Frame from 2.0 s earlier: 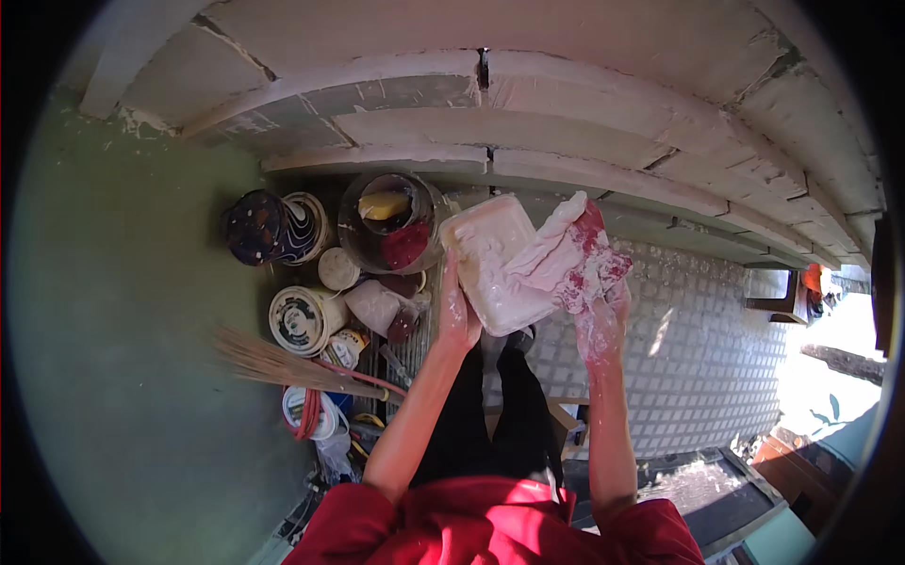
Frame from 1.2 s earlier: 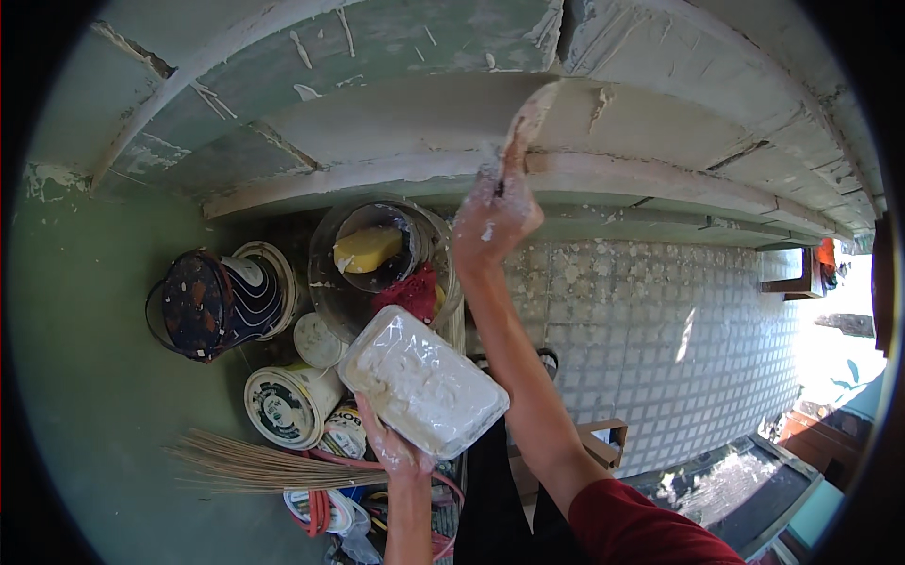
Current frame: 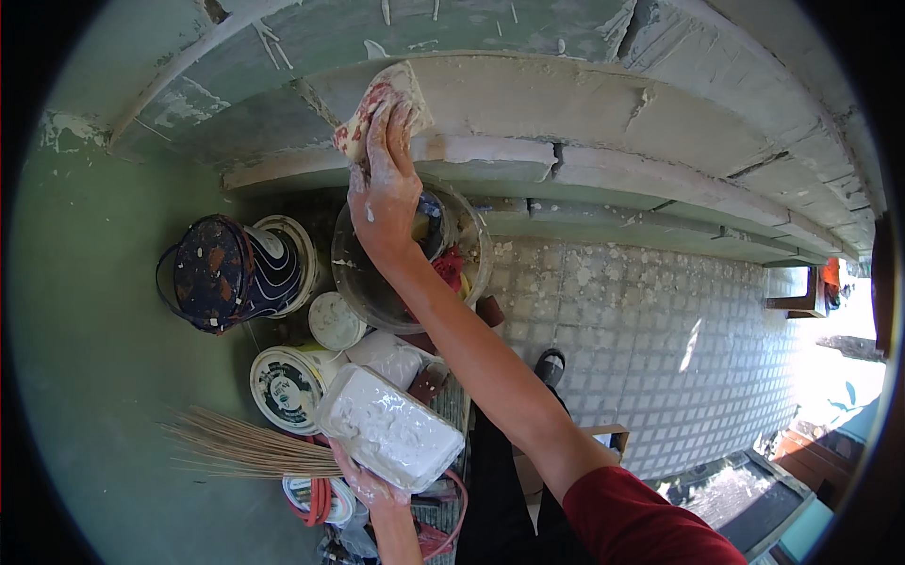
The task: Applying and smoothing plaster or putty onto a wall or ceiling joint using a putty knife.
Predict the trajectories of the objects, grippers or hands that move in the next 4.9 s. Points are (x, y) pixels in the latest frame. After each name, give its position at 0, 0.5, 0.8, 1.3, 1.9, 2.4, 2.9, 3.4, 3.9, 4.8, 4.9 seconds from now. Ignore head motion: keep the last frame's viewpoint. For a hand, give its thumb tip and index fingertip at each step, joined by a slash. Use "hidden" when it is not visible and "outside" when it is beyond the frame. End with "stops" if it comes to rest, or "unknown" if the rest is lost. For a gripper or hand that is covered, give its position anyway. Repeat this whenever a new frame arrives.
white rectangular putty tray: (390, 427) (404, 424) (403, 422) (468, 380) (466, 376) (471, 405) (471, 423) (477, 417) (484, 409) (475, 408) (473, 410)
red plaster-covered putty scraper: (380, 113) (545, 103) (373, 125) (633, 124) (630, 132) (367, 105) (334, 101) (383, 98) (403, 106) (377, 147) (360, 145)
left hand: (327, 444)/(345, 411) (342, 438)/(364, 408) (340, 433)/(363, 403) (404, 376)/(431, 355) (411, 372)/(436, 352) (427, 385)/(449, 368) (435, 396)/(457, 382) (442, 397)/(464, 383) (441, 399)/(464, 386) (427, 407)/(451, 391) (425, 409)/(450, 393)
right hand: (363, 152)/(386, 104) (511, 130)/(554, 102) (390, 175)/(397, 121) (603, 149)/(635, 123) (587, 164)/(622, 126) (374, 154)/(381, 101) (337, 138)/(363, 87) (381, 142)/(402, 89) (396, 154)/(410, 99) (398, 180)/(352, 150) (392, 175)/(343, 146)

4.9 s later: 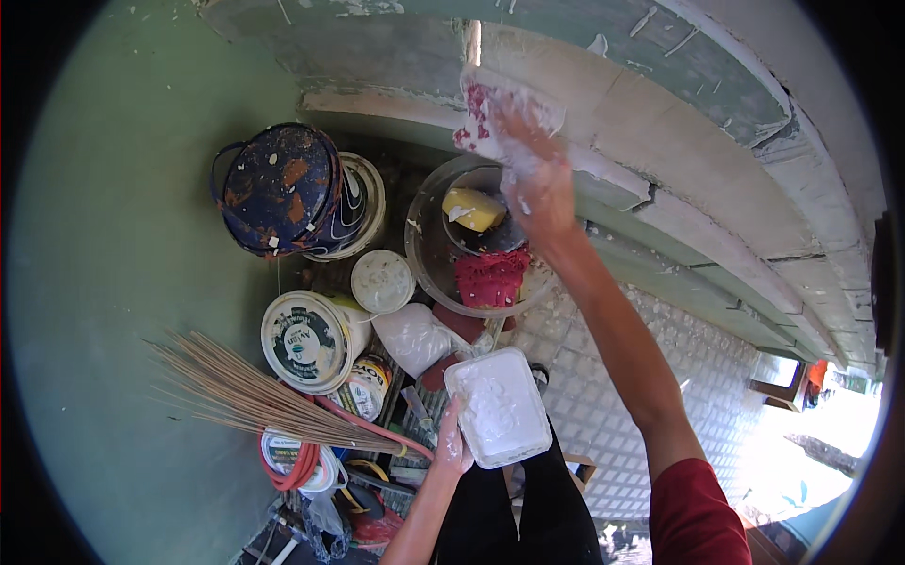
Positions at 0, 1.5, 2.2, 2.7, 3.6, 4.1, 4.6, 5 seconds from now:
white rectangular putty tray: (498, 407) hidden (484, 410) (478, 411) (469, 415) (463, 418) (469, 419) (474, 419)
red plaster-covered putty scraper: (505, 114) (657, 144) (552, 86) (573, 98) (541, 105) (581, 156) (522, 114) (488, 94)
right hand: (520, 156)/(493, 108) (637, 179)/(668, 152) (540, 146)/(565, 84) (547, 132)/(575, 78) (500, 125)/(553, 96) (563, 175)/(611, 141) (508, 152)/(523, 112) (473, 137)/(505, 84)

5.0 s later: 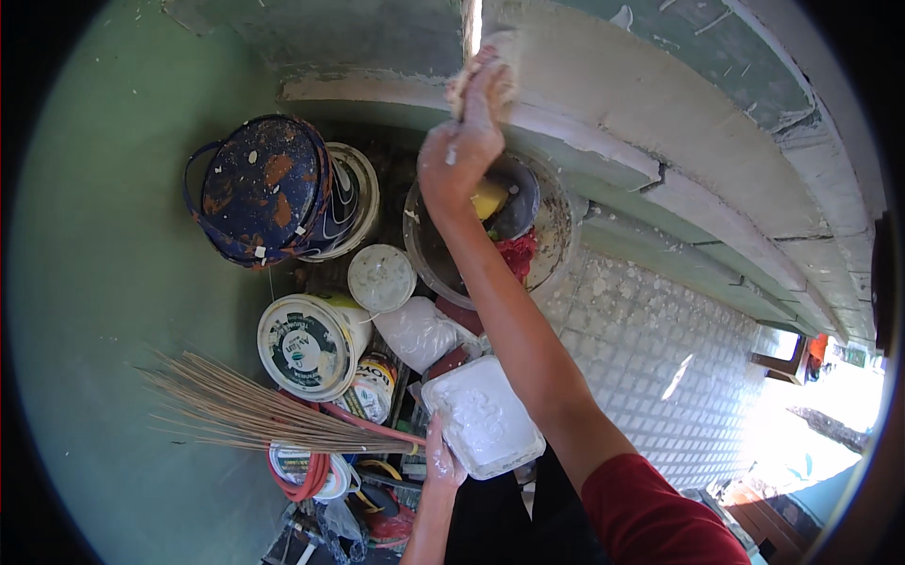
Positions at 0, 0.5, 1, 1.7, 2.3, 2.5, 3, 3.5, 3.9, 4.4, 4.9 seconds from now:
white rectangular putty tray: (484, 417) (485, 420) (482, 423) (482, 426) (485, 432) (484, 432) (481, 436) (479, 435) (479, 433) (487, 433) (600, 453)
red plaster-covered putty scraper: (484, 76) (570, 73) (599, 88) (529, 73) (468, 52) (535, 85) (438, 34) (595, 86) (568, 95) (591, 235) (715, 437)
left hand: (431, 413)/(452, 395) (433, 414)/(457, 396) (433, 418)/(457, 400) (432, 422)/(454, 403) (435, 426)/(456, 408) (436, 427)/(459, 410) (430, 431)/(451, 413) (428, 430)/(452, 411) (430, 429)/(452, 410) (438, 432)/(460, 413) (544, 455)/(585, 401)
right hand: (468, 123)/(503, 64) (520, 107)/(570, 62) (559, 117)/(607, 86) (515, 134)/(544, 66) (457, 105)/(487, 37) (493, 145)/(524, 70) (414, 77)/(470, 18) (552, 109)/(569, 87) (538, 141)/(586, 77) (582, 299)/(595, 251) (733, 460)/(734, 426)

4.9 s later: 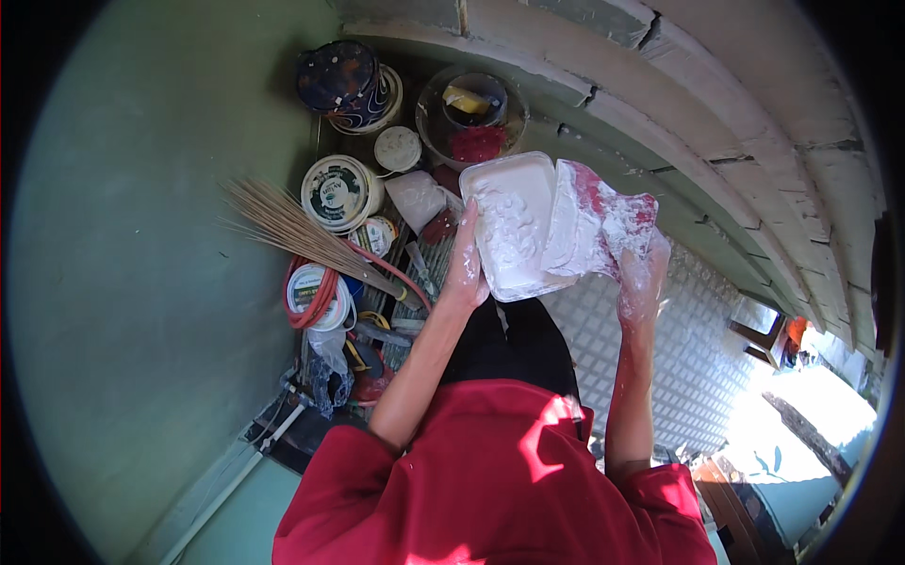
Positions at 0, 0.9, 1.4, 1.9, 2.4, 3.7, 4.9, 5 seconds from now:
white rectangular putty tray: (515, 226) (577, 255) (578, 255) (577, 254) (602, 243) (684, 292) (693, 264) (693, 260)
red plaster-covered putty scraper: (595, 222) (584, 253) (585, 251) (595, 255) (649, 269) (720, 340) (762, 293) (758, 289)
left hand: (471, 200)/(508, 196) (535, 206)/(574, 206) (550, 206)/(573, 208) (548, 196)/(574, 204) (581, 190)/(603, 199) (693, 238)/(690, 244) (696, 216)/(682, 225) (697, 215)/(682, 221)
right hand: (616, 246)/(614, 222) (599, 271)/(603, 242) (597, 267)/(592, 229) (622, 279)/(622, 238) (653, 290)/(661, 260) (723, 365)/(724, 353) (773, 291)/(779, 248) (761, 290)/(760, 256)

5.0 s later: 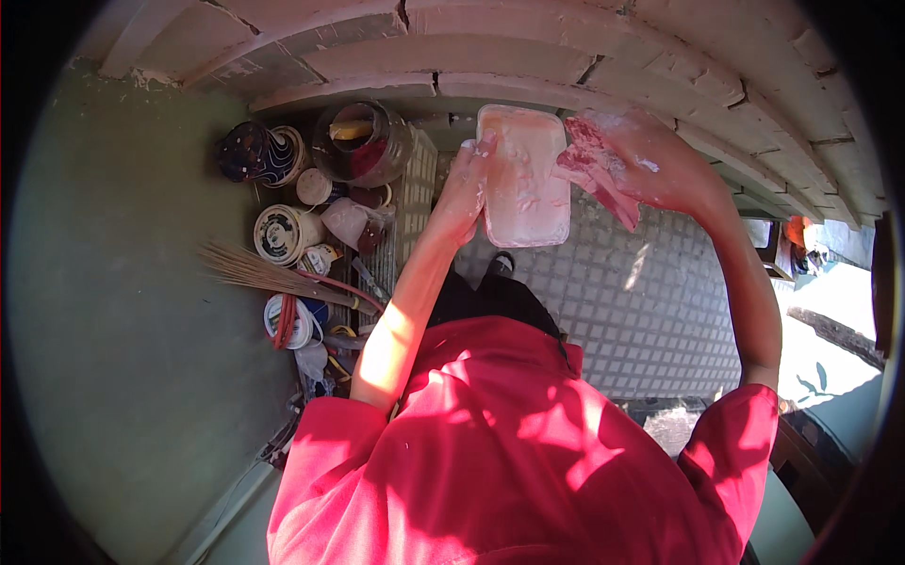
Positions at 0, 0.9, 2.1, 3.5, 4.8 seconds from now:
white rectangular putty tray: (523, 177) (520, 161) (438, 185) (403, 215) (398, 226)
red plaster-covered putty scraper: (597, 168) (572, 190) (524, 119) (482, 104) (489, 117)
left hand: (486, 134)/(505, 147) (487, 129)/(508, 135) (402, 173)/(415, 172) (364, 201)/(378, 199) (359, 213)/(371, 210)
right hand: (594, 166)/(586, 134) (585, 180)/(559, 151) (514, 134)/(530, 124) (469, 111)/(485, 99) (475, 128)/(491, 114)

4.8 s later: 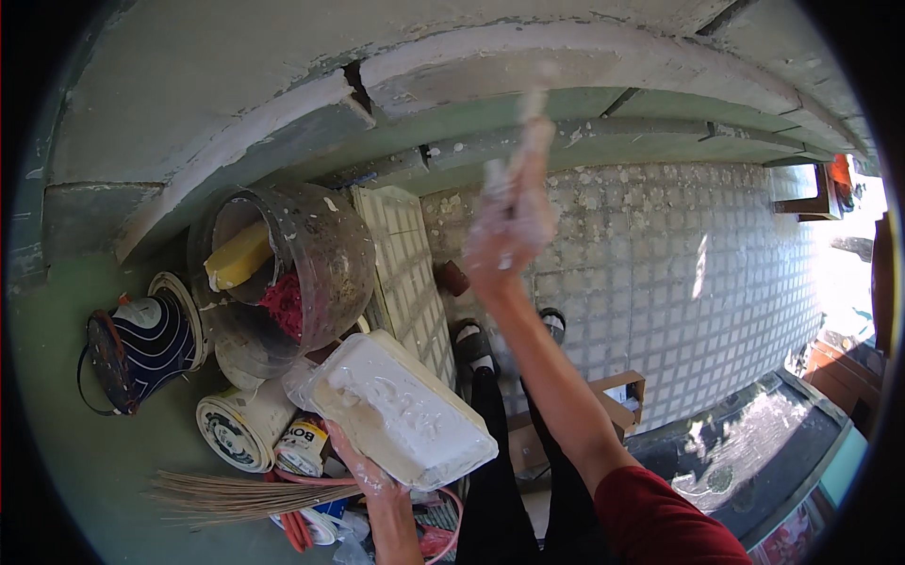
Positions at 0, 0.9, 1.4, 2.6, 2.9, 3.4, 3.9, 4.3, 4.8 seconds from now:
white rectangular putty tray: (400, 411) (403, 417) (418, 418) (404, 414) (393, 420) (391, 424) (396, 423) (389, 426) (383, 438)
red plaster-covered putty scraper: (525, 134) (569, 109) (564, 107) (437, 131) (504, 101) (452, 141) (524, 134) (496, 100) (490, 149)
left hand: (319, 425)/(341, 386) (326, 435)/(344, 397) (336, 433)/(356, 389) (324, 429)/(345, 387) (315, 436)/(332, 398) (313, 438)/(334, 402) (319, 438)/(340, 401) (313, 441)/(330, 405) (311, 455)/(328, 417)
right hand: (497, 169)/(526, 127) (530, 136)/(566, 102) (581, 140)/(579, 108) (451, 159)/(461, 120) (487, 134)/(499, 95) (469, 182)/(474, 146) (534, 165)/(542, 142) (477, 137)/(502, 96) (470, 183)/(496, 146)

